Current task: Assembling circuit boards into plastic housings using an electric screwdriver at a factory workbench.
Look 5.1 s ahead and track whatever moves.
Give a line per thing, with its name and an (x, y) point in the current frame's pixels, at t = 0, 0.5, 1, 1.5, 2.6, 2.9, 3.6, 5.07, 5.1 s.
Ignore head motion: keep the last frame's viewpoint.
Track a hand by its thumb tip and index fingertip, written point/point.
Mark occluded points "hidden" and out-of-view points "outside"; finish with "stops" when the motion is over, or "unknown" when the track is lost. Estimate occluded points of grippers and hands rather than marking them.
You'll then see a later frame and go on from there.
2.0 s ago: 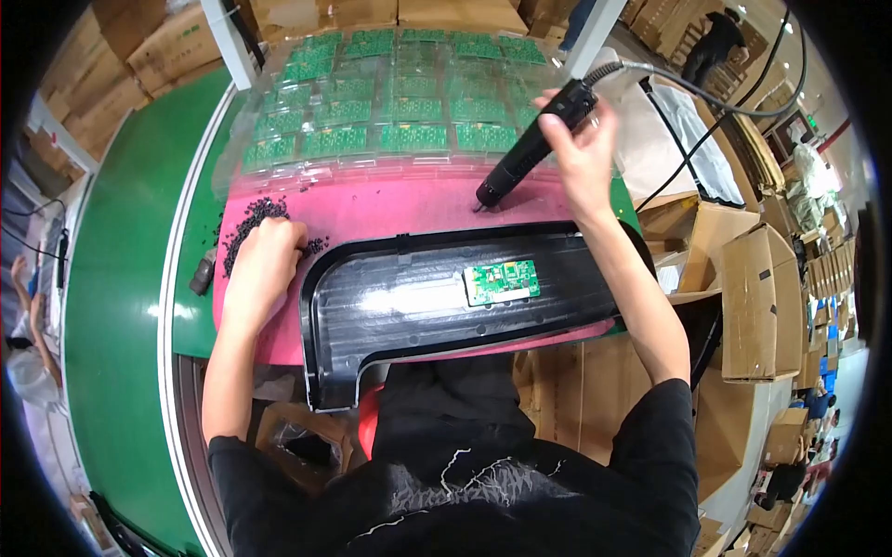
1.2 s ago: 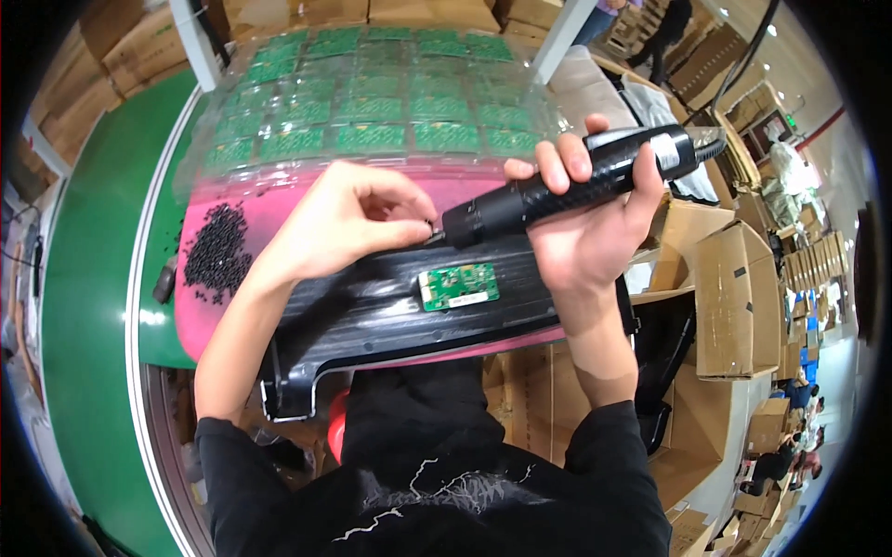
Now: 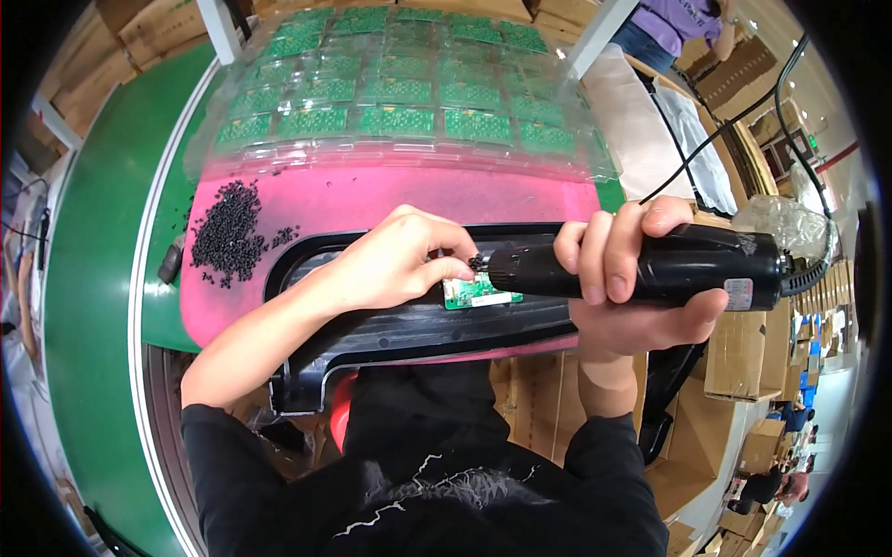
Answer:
black electric screwdriver: (634, 266) (615, 267) (624, 253) (620, 224) (687, 268) (667, 220) (677, 259) (620, 252) (622, 254)
left hand: (470, 273)/(468, 255) (463, 268)/(465, 254) (471, 261)/(476, 251) (465, 275)/(461, 265) (445, 272)/(449, 270) (399, 248)/(399, 238) (440, 267)/(447, 260) (444, 294)/(446, 285) (444, 293)/(447, 285)
right hand: (747, 326)/(659, 214) (720, 316)/(626, 222) (745, 261)/(669, 208) (644, 200)/(607, 188) (640, 265)/(606, 223) (628, 279)/(617, 235) (652, 274)/(585, 218) (624, 267)/(577, 233) (623, 269)/(576, 232)

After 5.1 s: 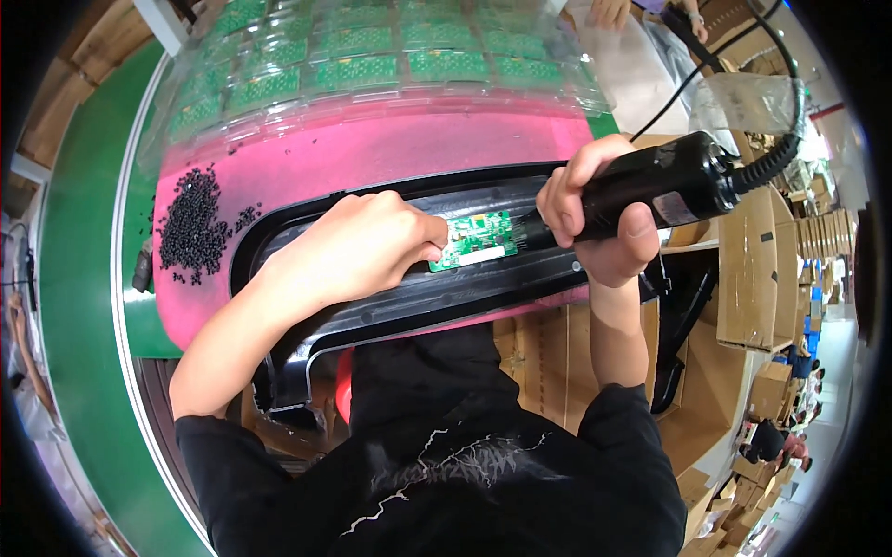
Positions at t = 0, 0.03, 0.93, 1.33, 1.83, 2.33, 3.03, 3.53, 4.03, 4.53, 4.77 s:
black electric screwdriver: (634, 192) (635, 194) (625, 236) (601, 190) (549, 152) (561, 169) (586, 208) (562, 225) (535, 213) (528, 176) (539, 148)
left hand: (428, 254)/(431, 244) (429, 253)/(431, 243) (445, 229)/(448, 218) (431, 211)/(446, 185) (433, 162)/(422, 171) (429, 197)/(425, 180) (430, 231)/(445, 192) (437, 221)/(443, 198) (410, 146)/(417, 122) outside outside
right hand: (643, 211)/(577, 171) (641, 214)/(576, 170) (776, 334)/(697, 199) (721, 224)/(575, 131) (585, 150)/(484, 130) (615, 174)/(500, 131) (719, 255)/(570, 158) (657, 249)/(521, 183) (549, 248)/(474, 189) (513, 228)/(451, 181) (581, 100)/(506, 110)

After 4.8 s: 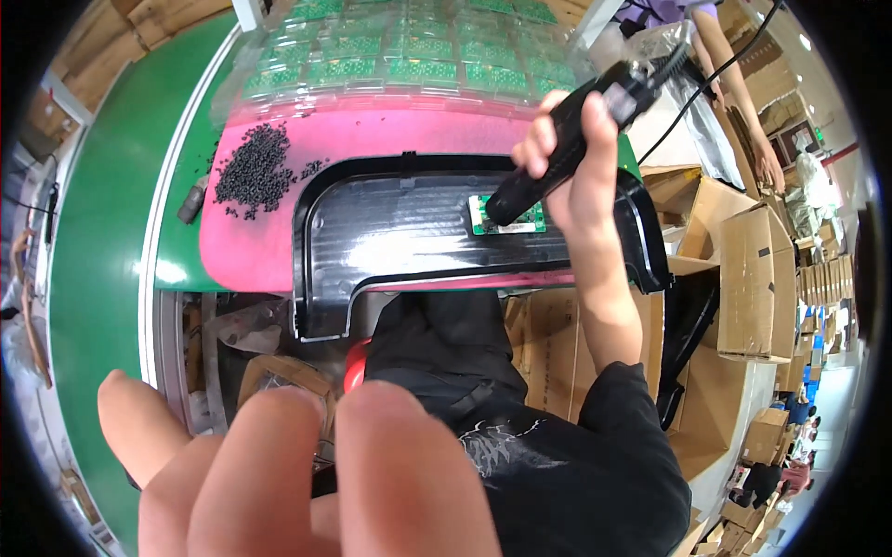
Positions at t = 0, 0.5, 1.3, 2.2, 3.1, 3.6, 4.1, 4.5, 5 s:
black electric screwdriver: (569, 143) (553, 124) stops
black plastic housing with circuit board: (453, 223) (453, 223) (298, 16) hidden (81, 325) stops
black plastic housing: hidden hidden (714, 352) (650, 346) (767, 326) (493, 235) (477, 222) (475, 228) (502, 223)
left hand: (475, 413)/(483, 403) (304, 250)/(266, 279) (126, 340)/(130, 324) (137, 147)/(154, 129) (416, 108)/(423, 108) (434, 174)/(433, 151) (423, 184)/(413, 167) (416, 193)/(408, 175) (381, 191)/(390, 164)
right hand: (601, 99)/(548, 107) (608, 158)/(602, 141) (641, 286)/(650, 277) (616, 364)/(603, 392) (741, 339)/(742, 339) (596, 294)/(614, 286) (516, 32)/(516, 17) (501, 20)/outside (436, 10)/outside

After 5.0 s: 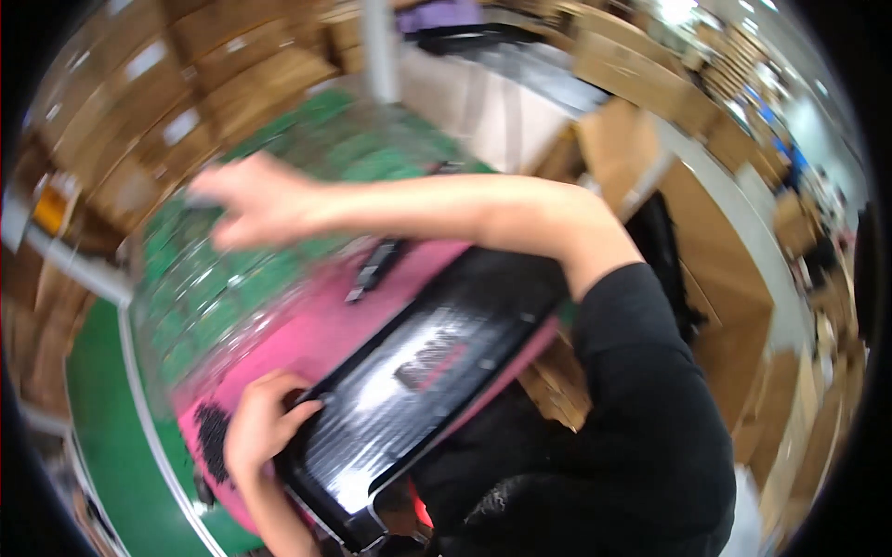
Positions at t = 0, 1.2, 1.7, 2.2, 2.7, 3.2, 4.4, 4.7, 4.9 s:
black electric screwdriver: (379, 265) (379, 265) (379, 265) (379, 265) (379, 265) (379, 265) (408, 215) (370, 194) (365, 201)
black plastic housing: (418, 373) (417, 395) stops
green circuit board: (202, 202) (311, 386) (312, 372) (359, 428) (451, 454) (417, 367) (420, 367) (413, 369) (413, 374)
left hand: (315, 410)/(304, 383) (313, 424)/(296, 367) (312, 418)/(292, 364) (352, 461)/(350, 416) (443, 493)/(436, 432) (407, 405)/(385, 364) (408, 405)/(381, 362) (407, 400)/(374, 357) (397, 390)/(365, 361)
right hand: (223, 235)/(198, 200) (646, 160)/(658, 143) (664, 115)/(696, 115) (519, 307)/(490, 233) (511, 446)/(467, 400) (465, 352)/(434, 318) (446, 184)/(438, 156) (369, 169)/(389, 132) (343, 180)/(337, 177)

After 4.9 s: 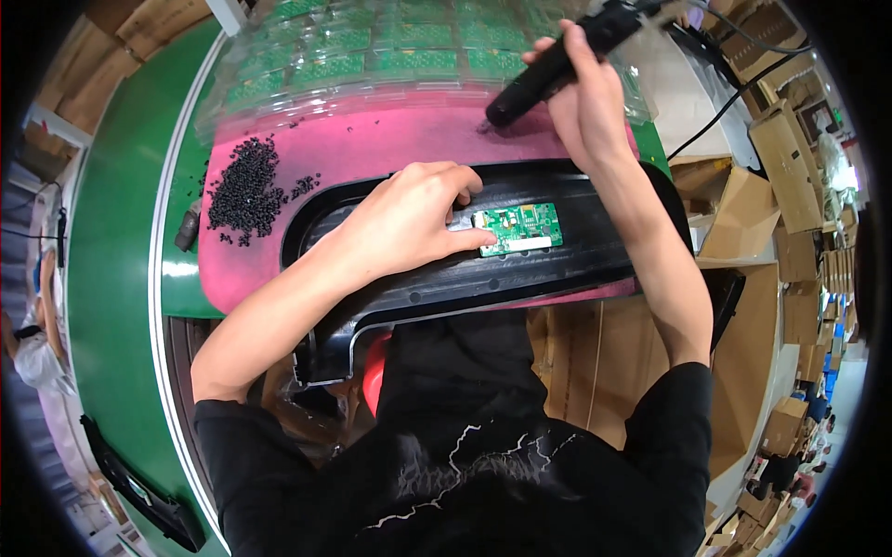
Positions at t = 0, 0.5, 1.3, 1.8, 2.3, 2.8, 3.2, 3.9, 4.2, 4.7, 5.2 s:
black electric screwdriver: (560, 67) (647, 159) (676, 244) (658, 255) (659, 259) (663, 255) (670, 154) (639, 133) (643, 130) (654, 243) (630, 228)
left hand: (481, 237)/(469, 189) (502, 235)/(503, 214) (500, 232)/(500, 217) (497, 239)/(502, 223) (498, 239)/(504, 222) (495, 226)/(496, 217) (490, 234)/(484, 223) (474, 242)/(468, 234) (482, 237)/(474, 230) (495, 232)/(495, 218) (489, 222)/(484, 208)
right hand: (582, 28)/(565, 26) (780, 140)/(686, 92) (814, 343)/(793, 226) (776, 404)/(771, 262) (774, 391)/(769, 267) (773, 400)/(771, 263) (730, 146)/(646, 122) (636, 106)/(598, 108) (645, 108)/(597, 108) (811, 337)/(760, 211) (778, 348)/(714, 197)

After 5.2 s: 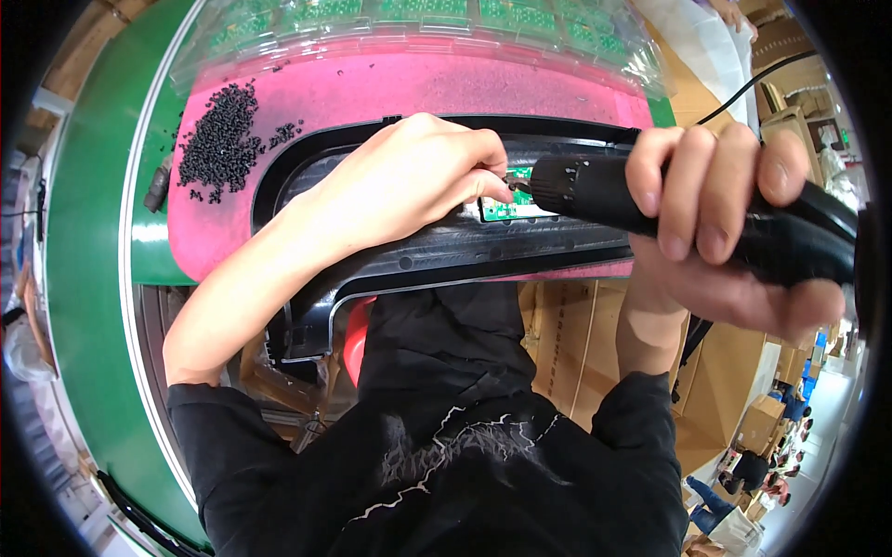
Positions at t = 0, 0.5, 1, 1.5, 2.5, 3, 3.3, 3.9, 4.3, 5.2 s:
black electric screwdriver: (690, 209) (633, 115) (597, 72) (660, 200) (626, 172) (711, 217) (721, 173) (722, 147) (674, 127) (841, 148)
left hand: (494, 184)/(489, 168) (478, 143)/(452, 142) (461, 162)/(458, 150) (494, 202)/(487, 180) (470, 187)/(460, 166) (495, 215)/(512, 169) (508, 213)/(475, 124) (441, 78)/(420, 65) (245, 230)/(233, 251) (298, 315)/(320, 320)
right hand: (814, 367)/(789, 192) (709, 113)/(593, 69) (624, 51)/(535, 49) (818, 331)/(765, 174) (725, 234)/(595, 134) (816, 320)/(751, 172) (770, 174)/(692, 121) (713, 155)/(650, 114) (721, 99)/(697, 93) unknown

